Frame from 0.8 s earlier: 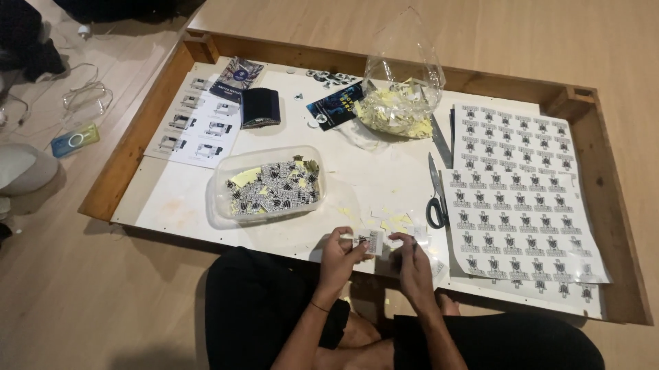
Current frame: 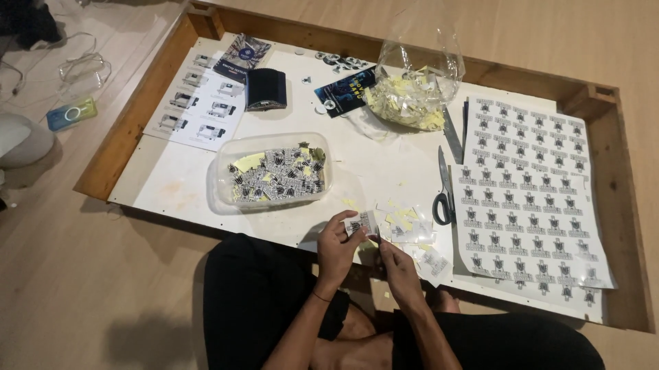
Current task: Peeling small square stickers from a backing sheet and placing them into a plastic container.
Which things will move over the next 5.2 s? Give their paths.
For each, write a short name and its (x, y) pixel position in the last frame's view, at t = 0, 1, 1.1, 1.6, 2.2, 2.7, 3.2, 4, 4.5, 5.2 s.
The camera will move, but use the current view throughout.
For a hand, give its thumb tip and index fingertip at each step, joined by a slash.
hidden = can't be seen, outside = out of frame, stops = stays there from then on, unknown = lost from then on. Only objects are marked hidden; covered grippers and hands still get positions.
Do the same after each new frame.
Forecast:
right hand: (383, 247)/(371, 244) (380, 244)/(368, 244) (381, 245)/(369, 244) (383, 244)/(374, 237) (382, 245)/(371, 242) (381, 244)/(368, 252) (378, 244)/(366, 250) (379, 243)/(367, 258) stops

